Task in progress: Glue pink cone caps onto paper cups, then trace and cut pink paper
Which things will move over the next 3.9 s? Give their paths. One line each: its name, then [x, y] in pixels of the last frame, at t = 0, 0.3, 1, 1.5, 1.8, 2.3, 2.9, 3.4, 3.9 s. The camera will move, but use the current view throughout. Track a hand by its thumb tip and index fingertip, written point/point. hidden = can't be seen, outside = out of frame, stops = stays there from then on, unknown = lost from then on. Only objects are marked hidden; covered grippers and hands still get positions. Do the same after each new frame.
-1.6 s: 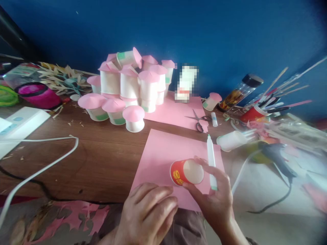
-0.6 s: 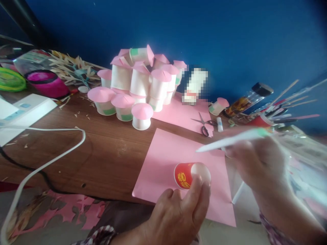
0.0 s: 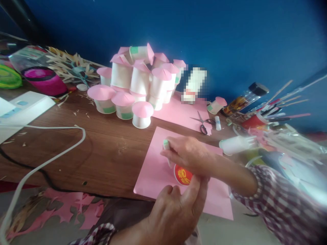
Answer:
red paper cup with yellow print: [186, 175] [186, 175] [186, 175] [187, 174] [191, 172] [191, 172] [191, 171] [192, 171] [202, 173]
white pen with green end: [168, 151] [167, 151] [166, 151] [165, 150] [169, 151] [175, 148] [185, 147] [196, 147] [214, 158]
left hand: [189, 199]/[205, 178] [186, 197]/[204, 177] [189, 197]/[204, 177] [189, 197]/[203, 177] [188, 197]/[203, 178] [190, 196]/[202, 178] [189, 194]/[202, 177] [193, 196]/[201, 178] [196, 194]/[214, 177]
right hand: [162, 152]/[174, 154] [161, 153]/[171, 154] [160, 153]/[170, 154] [160, 156]/[170, 156] [162, 152]/[174, 152] [171, 146]/[177, 149] [185, 144]/[186, 148] [197, 144]/[196, 147] [215, 160]/[210, 157]

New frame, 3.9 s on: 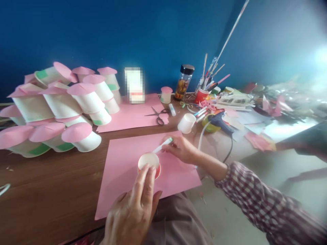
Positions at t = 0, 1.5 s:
white pen with green end: [162, 145] [178, 195]
left hand: [153, 186]/[154, 165] [144, 192]/[153, 168]
right hand: [162, 147]/[161, 146] [180, 202]/[176, 196]

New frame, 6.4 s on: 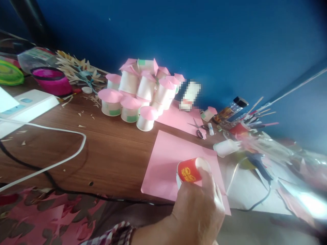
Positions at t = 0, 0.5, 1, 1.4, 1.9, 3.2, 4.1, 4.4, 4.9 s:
red paper cup with yellow print: hidden [195, 170] [193, 173] [189, 175] [187, 177] [191, 169] [209, 178] stops
white pen with green end: hidden hidden hidden [171, 159] [167, 163] [269, 168] [194, 218] [195, 213] [192, 208]

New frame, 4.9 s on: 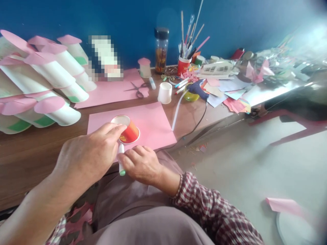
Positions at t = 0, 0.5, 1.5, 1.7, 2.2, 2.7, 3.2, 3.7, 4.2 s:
red paper cup with yellow print: [126, 129] [126, 129] [125, 129] [125, 129] [124, 129] [52, 124] [59, 130] [150, 124] [148, 122]
white pen with green end: [122, 159] [121, 159] [142, 153] [146, 147] [164, 131] [175, 130] [161, 135] [180, 124] [161, 109]
left hand: [114, 139]/[125, 127] [115, 140]/[125, 127] [113, 139]/[124, 126] [113, 139]/[124, 126] [121, 133]/[123, 130] [25, 131]/[38, 121] [49, 147]/[48, 133] [145, 135]/[155, 123] [128, 158]/[131, 152]
right hand: [123, 158]/[123, 158] [122, 158]/[122, 158] [139, 154]/[137, 148] [142, 148]/[141, 144] [162, 134]/[157, 127] [171, 135]/[167, 128] [161, 144]/[151, 136] [175, 130]/[172, 122] [152, 125]/[155, 109]

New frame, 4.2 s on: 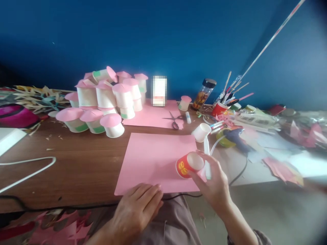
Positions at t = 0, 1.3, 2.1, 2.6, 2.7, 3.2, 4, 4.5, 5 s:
red paper cup with yellow print: [189, 165] [178, 160] stops
white pen with green end: [207, 158] [197, 152] [197, 151] [197, 151] [197, 151] [196, 152] [197, 152] [197, 152] [191, 124]
left hand: [159, 199]/[163, 192] [144, 198]/[150, 192] [143, 197]/[149, 191] [143, 195]/[150, 191] [143, 195]/[150, 191] [143, 197]/[149, 192] [193, 188]/[193, 163] [199, 188]/[189, 159] [180, 180]/[188, 159]
right hand: [193, 170]/[201, 155] [184, 165]/[190, 150] [185, 165]/[191, 150] [184, 165]/[190, 150] [184, 165]/[190, 150] [183, 165]/[190, 152] [188, 162]/[190, 151] [187, 164]/[189, 151] [187, 125]/[185, 127]

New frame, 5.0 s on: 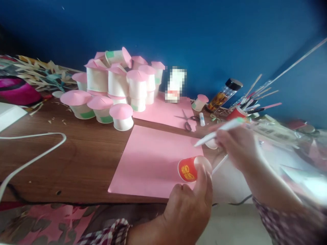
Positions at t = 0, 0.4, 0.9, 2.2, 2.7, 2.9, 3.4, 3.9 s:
white pen with green end: [220, 132] [178, 144] [182, 134] [175, 147] [176, 146] [180, 145] [201, 146] [223, 168]
right hand: [215, 133]/[209, 134] [175, 143]/[187, 149] [181, 130]/[182, 136] [171, 143]/[184, 147] [171, 143]/[183, 146] [176, 140]/[187, 145] [200, 144]/[204, 152] [222, 167]/[219, 171]

